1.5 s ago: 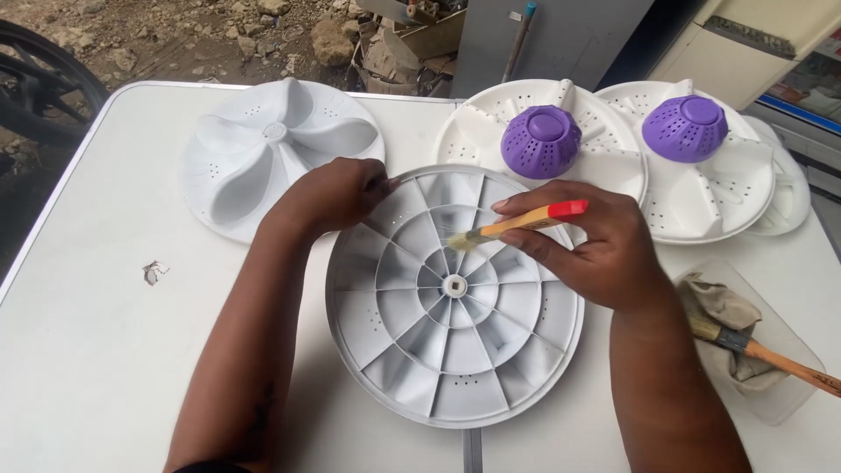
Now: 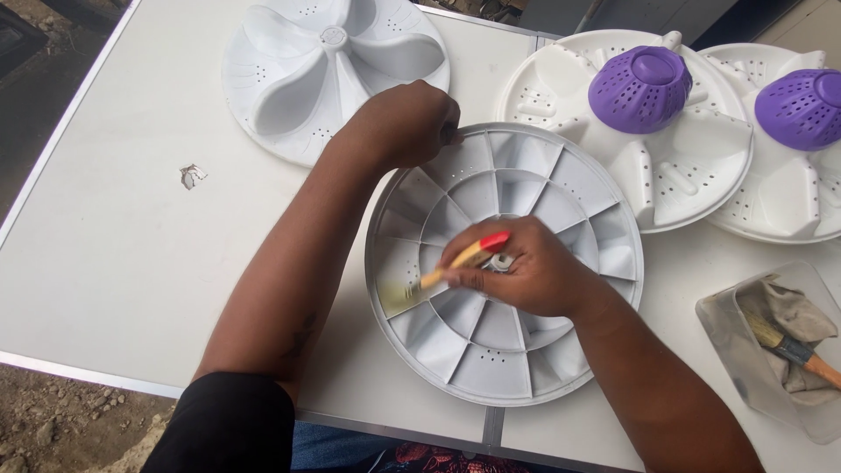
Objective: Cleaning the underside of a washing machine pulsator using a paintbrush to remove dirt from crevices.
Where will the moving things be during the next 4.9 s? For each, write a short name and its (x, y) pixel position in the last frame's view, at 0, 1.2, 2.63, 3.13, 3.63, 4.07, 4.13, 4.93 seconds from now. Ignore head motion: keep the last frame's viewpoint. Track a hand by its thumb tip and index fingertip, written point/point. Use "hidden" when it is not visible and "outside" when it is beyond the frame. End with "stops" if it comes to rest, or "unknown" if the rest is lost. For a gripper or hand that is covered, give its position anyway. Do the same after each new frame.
grey-white ribbed washing machine pulsator: (503, 263) (499, 266) (593, 157) (622, 198) (585, 127) (575, 115) (575, 117) (636, 153)
light wooden paintbrush with red tip: (444, 272) (452, 314) hidden hidden hidden (840, 238) outside outside
left hand: (429, 136)/(440, 146) (429, 134)/(441, 146) (509, 131)/(482, 57) (520, 153)/(525, 99) (529, 144)/(484, 31) (520, 129)/(469, 22) (521, 130)/(471, 24) (591, 142)/(559, 77)
right hand: (447, 280)/(441, 269) (444, 331)/(442, 325) unknown

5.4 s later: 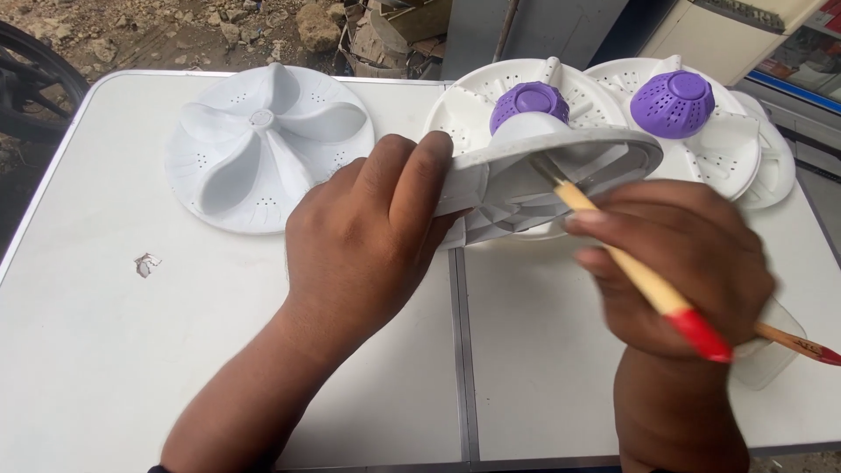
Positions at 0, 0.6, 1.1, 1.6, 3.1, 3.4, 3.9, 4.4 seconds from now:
grey-white ribbed washing machine pulsator: (506, 187) (511, 200) (491, 184) (479, 178) (442, 156) stops
light wooden paintbrush with red tip: (628, 259) (652, 270) (672, 281) (578, 235) (598, 213) (633, 195) (680, 155) (664, 165)
left hand: (456, 177)/(424, 138) (462, 184)/(434, 146) (440, 182)/(402, 133) (444, 178)/(388, 126) (397, 162)/(327, 77) stops
right hand: (597, 264)/(598, 233) (609, 280)/(614, 240) (637, 312)/(625, 261) (554, 267)/(565, 227) (567, 210)/(582, 200) (619, 185)/(619, 184) (747, 92)/(711, 128) (737, 101)/(697, 140)

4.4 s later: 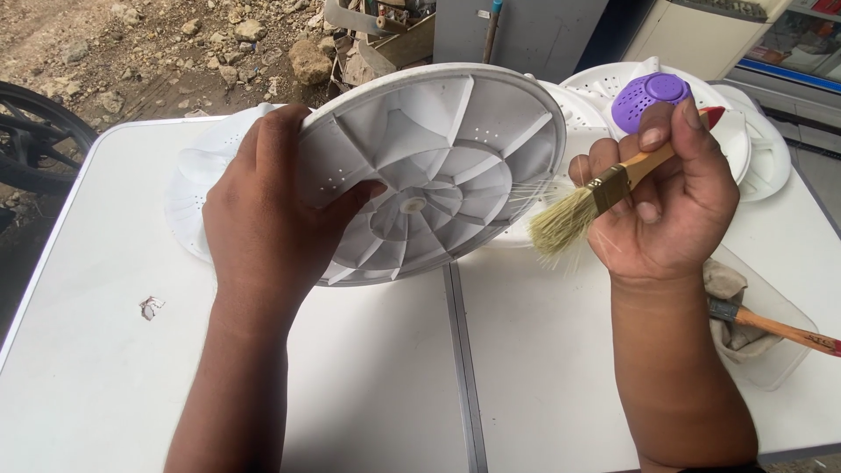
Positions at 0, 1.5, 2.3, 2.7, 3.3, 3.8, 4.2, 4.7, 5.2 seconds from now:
grey-white ribbed washing machine pulsator: (418, 177) (417, 177) (426, 183) (439, 195) (444, 194) (441, 192) stops
light wooden paintbrush with red tip: (628, 175) (491, 256) (524, 244) (517, 255) (550, 254) (535, 250) (573, 249) (513, 246) (530, 246)
left hand: (377, 193)/(299, 118) (375, 191)/(303, 133) (387, 200)/(327, 142) (394, 210)/(349, 155) (398, 211)/(360, 155) (397, 209)/(355, 148) (392, 206)/(348, 144) stops
right hand: (689, 107)/(655, 148) (476, 268)/(486, 265) (507, 255)/(493, 235) (496, 252)/(493, 238) (526, 251)/(514, 235) (515, 245)/(507, 239) (552, 242)/(528, 231) (504, 242)/(498, 242) (516, 242)/(515, 231)

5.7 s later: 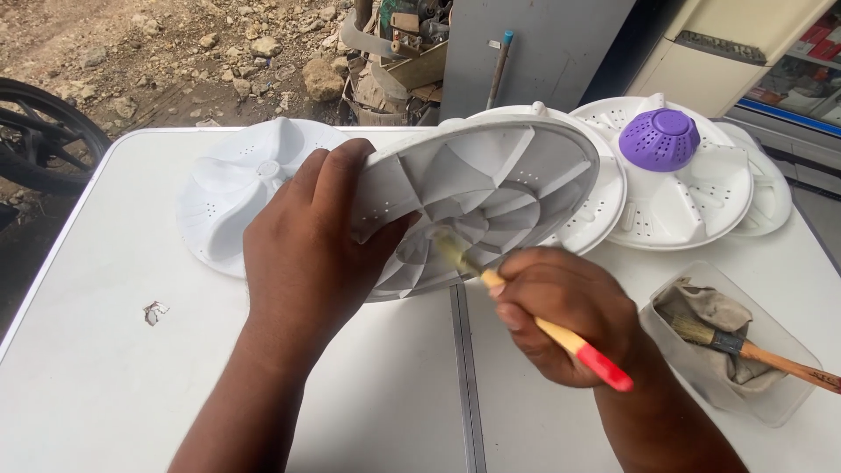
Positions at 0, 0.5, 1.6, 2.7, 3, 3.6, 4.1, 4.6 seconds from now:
light wooden paintbrush with red tip: (528, 311) (513, 273) (510, 282) (487, 290) (475, 317) (454, 300) (459, 289) (450, 286)
left hand: (410, 222)/(365, 157) (407, 224)/(366, 155) (404, 221)/(360, 154) (404, 219)/(354, 150) (397, 215)/(343, 144) stops
right hand: (507, 303)/(509, 307) (503, 278)/(492, 268) (482, 289)/(484, 276) (461, 307)/(460, 285) (448, 322)/(451, 305) (429, 300)/(438, 290) (441, 299)/(445, 284) (435, 301)/(431, 285)

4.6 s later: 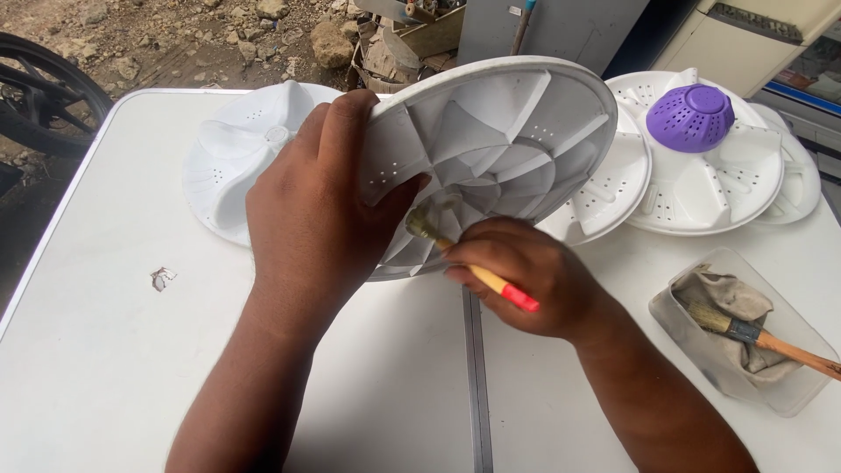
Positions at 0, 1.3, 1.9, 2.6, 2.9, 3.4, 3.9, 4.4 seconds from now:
light wooden paintbrush with red tip: (470, 263) (473, 253) (485, 257) (479, 265) (485, 256) (500, 239) (482, 262) (494, 240)
right hand: (454, 278)/(452, 260) (460, 268)/(453, 253) (473, 270)/(467, 262) (473, 277)/(469, 269) (481, 268)/(477, 262) (482, 253)/(479, 245) (470, 267)/(473, 265) (478, 243)/(484, 243)

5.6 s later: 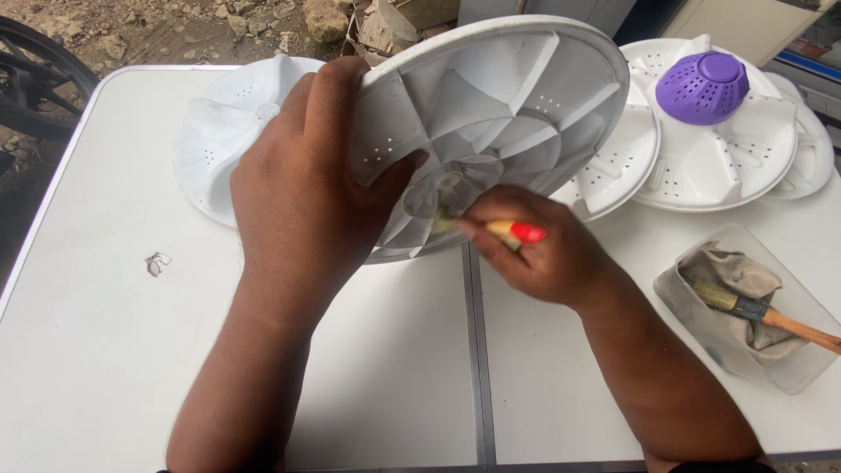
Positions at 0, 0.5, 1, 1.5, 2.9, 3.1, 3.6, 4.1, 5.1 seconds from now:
grey-white ribbed washing machine pulsator: (463, 142) (462, 144) (459, 144) (459, 144) (458, 142) (451, 140) (460, 144) (448, 141) (443, 140)
light wooden paintbrush with red tip: (486, 227) (481, 246) (490, 229) (475, 248) (502, 228) (484, 242) (531, 238) (483, 227) (506, 214)
left hand: (412, 168)/(358, 74) (412, 165)/(357, 75) (411, 166)/(354, 75) (413, 165)/(352, 75) (414, 163)/(353, 70) (411, 159)/(347, 72) (415, 163)/(357, 74) (407, 156)/(341, 72) (402, 155)/(337, 70)
right hand: (467, 231)/(473, 231) (457, 237)/(465, 232) (474, 237)/(477, 232) (467, 253)/(467, 245) (498, 239)/(494, 230) (483, 255)/(479, 246) (519, 242)/(519, 241) (484, 235)/(474, 226) (505, 228)/(496, 229)

